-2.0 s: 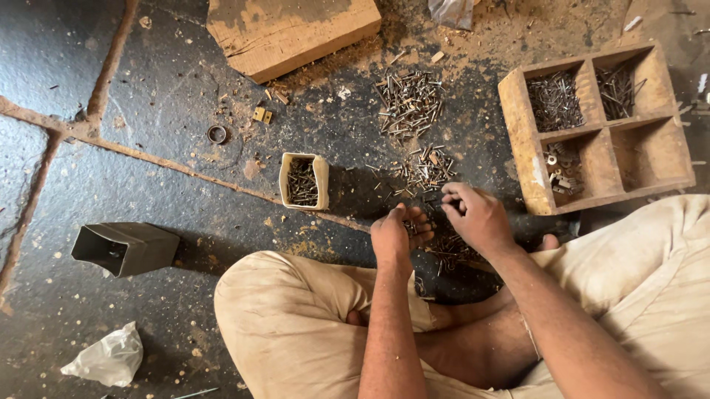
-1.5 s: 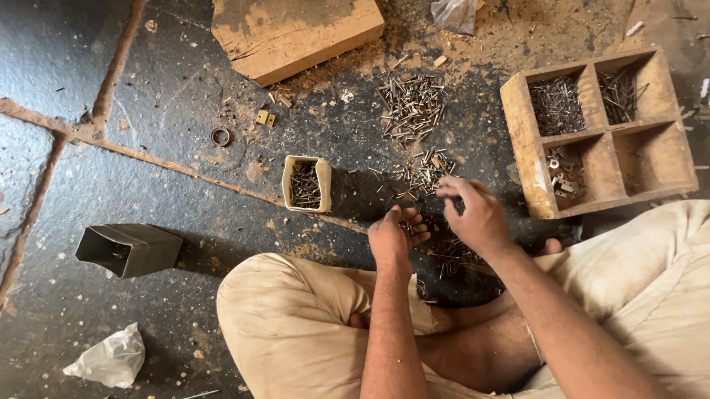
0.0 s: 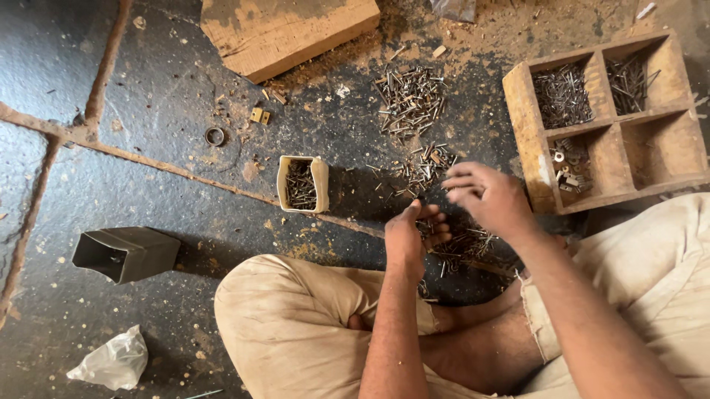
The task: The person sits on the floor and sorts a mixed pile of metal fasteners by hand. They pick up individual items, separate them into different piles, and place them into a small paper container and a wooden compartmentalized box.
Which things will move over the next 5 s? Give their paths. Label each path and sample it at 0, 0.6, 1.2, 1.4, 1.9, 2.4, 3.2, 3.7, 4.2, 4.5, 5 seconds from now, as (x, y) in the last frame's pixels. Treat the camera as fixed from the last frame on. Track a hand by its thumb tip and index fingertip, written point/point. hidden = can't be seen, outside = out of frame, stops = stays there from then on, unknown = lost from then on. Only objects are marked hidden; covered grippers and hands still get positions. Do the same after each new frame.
handful of metal nails and screws: (425, 228) (427, 231) (427, 233) (429, 235) (429, 234) (428, 233) (432, 235) (430, 235) (396, 205) (382, 194) (377, 194)
left hand: (413, 202)/(434, 209) (416, 205)/(435, 213) (417, 208)/(434, 217) (419, 209)/(436, 217) (419, 209)/(437, 217) (419, 209)/(438, 216) (420, 208)/(440, 217) (418, 210)/(438, 218) (387, 177)/(408, 187) (370, 172)/(389, 177) (363, 171)/(383, 177)
right hand: (450, 197)/(450, 177) (459, 194)/(463, 177) (469, 188)/(472, 174) (469, 203)/(470, 183) (470, 194)/(468, 173) (471, 202)/(470, 179) (473, 191)/(467, 170) (466, 192)/(464, 183) (457, 195)/(460, 176) (461, 199)/(464, 183) (484, 194)/(475, 176)

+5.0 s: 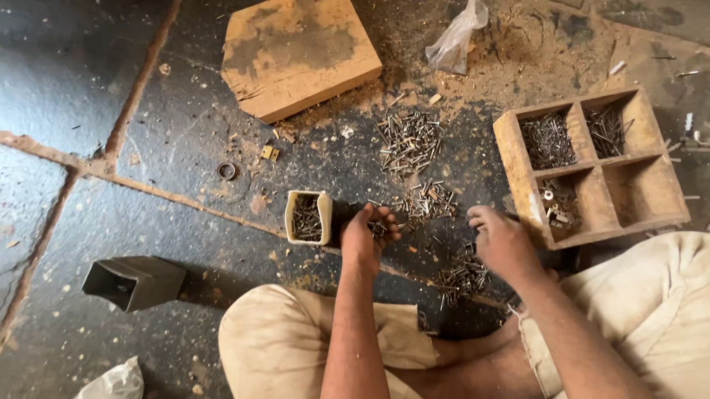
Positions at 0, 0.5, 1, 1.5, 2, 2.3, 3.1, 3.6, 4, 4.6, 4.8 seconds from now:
handful of metal nails and screws: (378, 228) (374, 228) (375, 226) (380, 222) (377, 224) (378, 224) (420, 232) (403, 228) (408, 231) (415, 237) (418, 237)
left hand: (366, 207)/(384, 212) (360, 209)/(378, 210) (365, 205)/(382, 211) (370, 202)/(387, 208) (367, 202)/(385, 209) (368, 203)/(385, 210) (410, 204)/(430, 217) (399, 202)/(405, 221) (401, 205)/(414, 219) (410, 211)/(424, 227) (411, 212)/(429, 225)
right hand: (480, 229)/(471, 213) (455, 256)/(430, 251) (447, 228)/(450, 214) (455, 214)/(461, 197) (456, 202)/(453, 183) (462, 209)/(467, 186) (449, 221)/(452, 205) (456, 212)/(461, 190) (460, 210)/(465, 193) (454, 213)/(455, 197) (457, 223)/(464, 205)

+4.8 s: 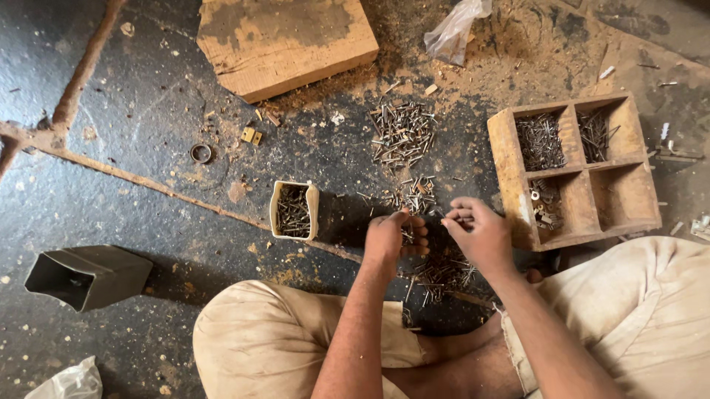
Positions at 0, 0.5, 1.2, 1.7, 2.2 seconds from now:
handful of metal nails and screws: (407, 235) (404, 232) (403, 232) (367, 215) (375, 217)
left hand: (402, 209)/(419, 223) (399, 206)/(414, 221) (399, 206)/(412, 222) (353, 195)/(370, 201) (365, 196)/(382, 204)
right hand: (445, 221)/(453, 203) (436, 220)/(443, 201) (458, 181)/(460, 166) (427, 221)/(428, 198) (431, 224)/(433, 203)

